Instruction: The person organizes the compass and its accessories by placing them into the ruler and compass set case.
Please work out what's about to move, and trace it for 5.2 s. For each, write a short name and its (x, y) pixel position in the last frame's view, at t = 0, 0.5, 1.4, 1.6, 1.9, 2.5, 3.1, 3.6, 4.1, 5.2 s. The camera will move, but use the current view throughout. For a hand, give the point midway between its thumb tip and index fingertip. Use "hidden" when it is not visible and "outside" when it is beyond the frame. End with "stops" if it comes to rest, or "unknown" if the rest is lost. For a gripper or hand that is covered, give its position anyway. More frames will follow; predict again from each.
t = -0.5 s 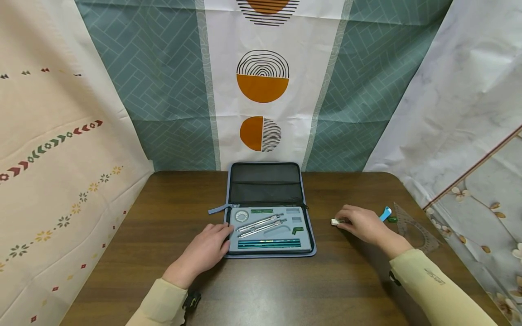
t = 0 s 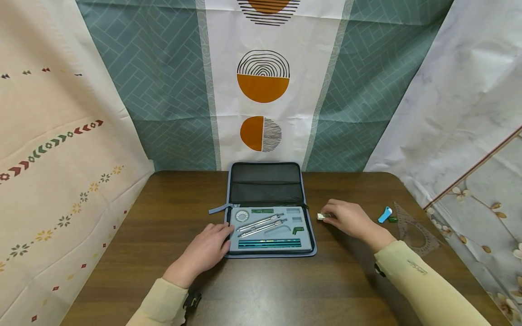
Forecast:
small white eraser: (322, 216) (306, 211) (292, 210) stops
right hand: (321, 220) (305, 215) (291, 212) (290, 213) (291, 213) (290, 213) (293, 213) stops

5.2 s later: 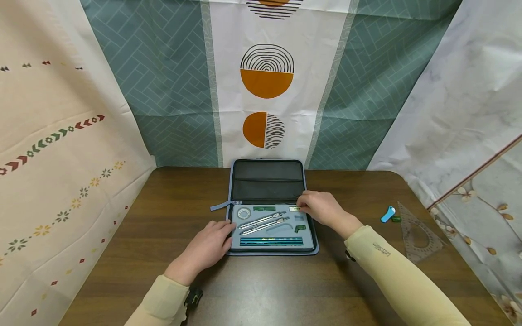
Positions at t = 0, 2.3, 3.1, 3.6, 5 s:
light blue plastic lead case: (388, 214) (389, 215) (388, 217) (384, 215) (330, 206)
right hand: (299, 210) (394, 220) (389, 218) (385, 217) (333, 210)

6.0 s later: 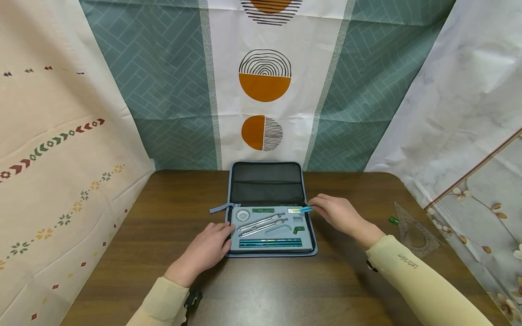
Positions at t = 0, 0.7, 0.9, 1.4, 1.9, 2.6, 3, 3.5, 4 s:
light blue plastic lead case: (307, 209) (303, 213) (303, 213) (295, 215) (284, 225) (275, 230) stops
right hand: (309, 209) (303, 212) (302, 213) (295, 216) (284, 224) (275, 230) stops

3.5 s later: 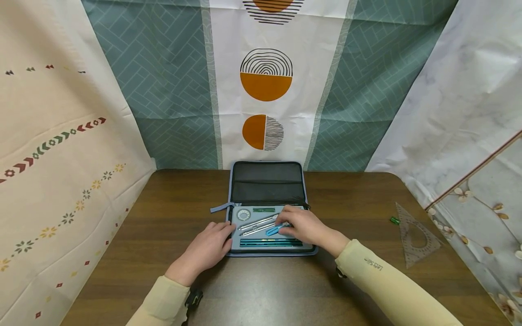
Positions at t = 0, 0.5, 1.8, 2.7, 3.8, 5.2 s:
right hand: (275, 231) (276, 231) (303, 221) (343, 215) (381, 221) (391, 223)

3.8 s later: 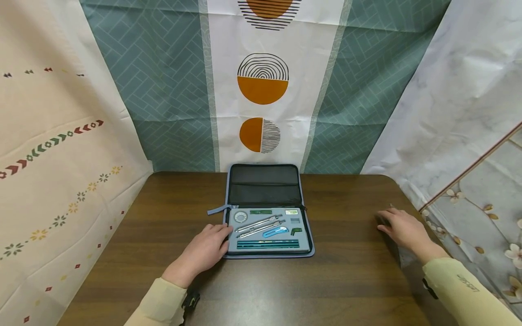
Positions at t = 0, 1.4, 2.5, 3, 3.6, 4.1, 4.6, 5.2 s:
small green pencil sharpener: hidden (388, 222) (363, 216) (345, 214) (325, 214) (314, 212) (310, 212) (301, 216)
right hand: (376, 222) (386, 224) (361, 217) (341, 214) (321, 214) (311, 214) (308, 214) (301, 219)

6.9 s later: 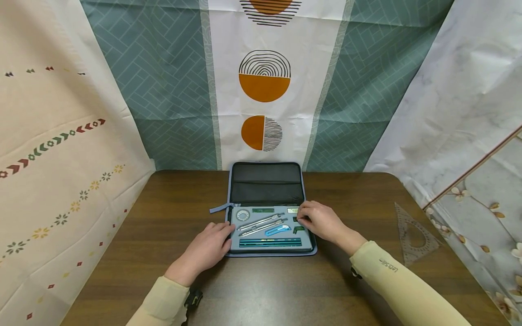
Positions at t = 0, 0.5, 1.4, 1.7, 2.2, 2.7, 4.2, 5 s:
clear triangle ruler: (415, 235) (415, 235) (415, 235) (415, 235) (415, 235) (415, 235) (409, 227) (394, 220)
right hand: (297, 223) (296, 221) (322, 212) (343, 213) (370, 218) (394, 223) (415, 236) (398, 223)

